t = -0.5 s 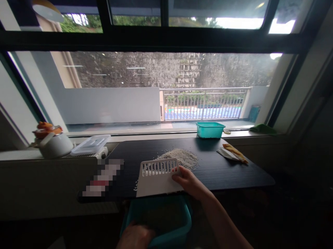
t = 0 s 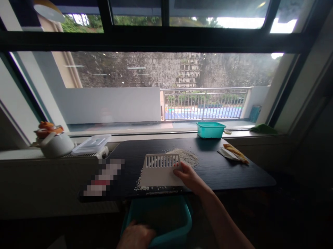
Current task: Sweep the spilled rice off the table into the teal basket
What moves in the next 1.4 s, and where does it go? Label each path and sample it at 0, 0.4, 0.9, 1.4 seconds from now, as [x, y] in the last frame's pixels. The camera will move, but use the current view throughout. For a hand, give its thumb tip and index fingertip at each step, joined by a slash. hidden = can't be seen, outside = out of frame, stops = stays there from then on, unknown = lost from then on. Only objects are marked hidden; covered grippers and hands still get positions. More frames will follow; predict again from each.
white slotted scraper: [161, 170] [162, 169] [154, 173] [160, 177]
right hand: [173, 170]/[172, 169] [174, 169]/[173, 165] [165, 172]/[166, 168] [171, 175]/[172, 171]

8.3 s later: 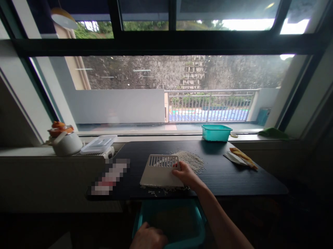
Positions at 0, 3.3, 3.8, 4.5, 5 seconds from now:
white slotted scraper: [162, 171] [159, 177] [164, 181] [175, 170] [182, 176]
pile of white rice: [184, 162] [183, 161] [184, 162] [172, 169] [172, 169]
right hand: [173, 171]/[173, 168] [171, 177]/[172, 172] [176, 180]/[176, 175] [185, 175]/[187, 170] [194, 178]/[194, 173]

